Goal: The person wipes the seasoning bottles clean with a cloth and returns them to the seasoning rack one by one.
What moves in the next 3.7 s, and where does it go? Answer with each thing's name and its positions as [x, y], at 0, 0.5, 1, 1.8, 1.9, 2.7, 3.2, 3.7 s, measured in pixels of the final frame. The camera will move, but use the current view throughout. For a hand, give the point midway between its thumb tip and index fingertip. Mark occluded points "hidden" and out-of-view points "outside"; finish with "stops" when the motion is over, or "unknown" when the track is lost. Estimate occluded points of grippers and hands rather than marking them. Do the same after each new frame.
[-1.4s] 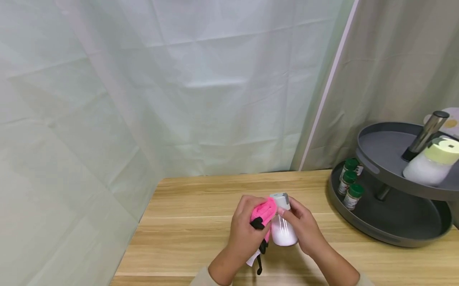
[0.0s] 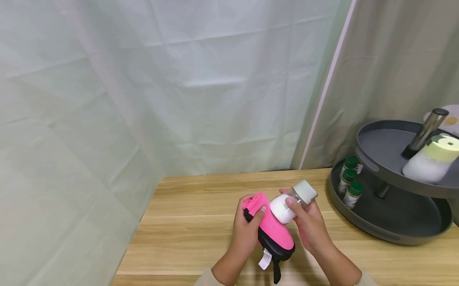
pink cloth with black trim: [270, 227] [276, 230] [280, 242] [273, 232] [272, 232] [277, 238] [269, 229] hidden
glass seasoning bottle with pale gray lid: [293, 203] [295, 201] [300, 194] [296, 202] [296, 203] [294, 193] [292, 199] hidden
left hand: [254, 202] [260, 205] [273, 216] [261, 207] [259, 205] [268, 212] [256, 204] unknown
right hand: [280, 195] [285, 193] [291, 187] [285, 194] [285, 194] [286, 187] [282, 191] unknown

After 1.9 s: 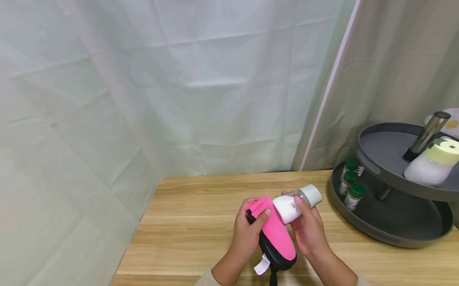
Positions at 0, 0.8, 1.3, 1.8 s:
glass seasoning bottle with pale gray lid: [297, 204] [295, 194] [293, 201] hidden
left hand: [260, 207] [269, 213] [257, 205] unknown

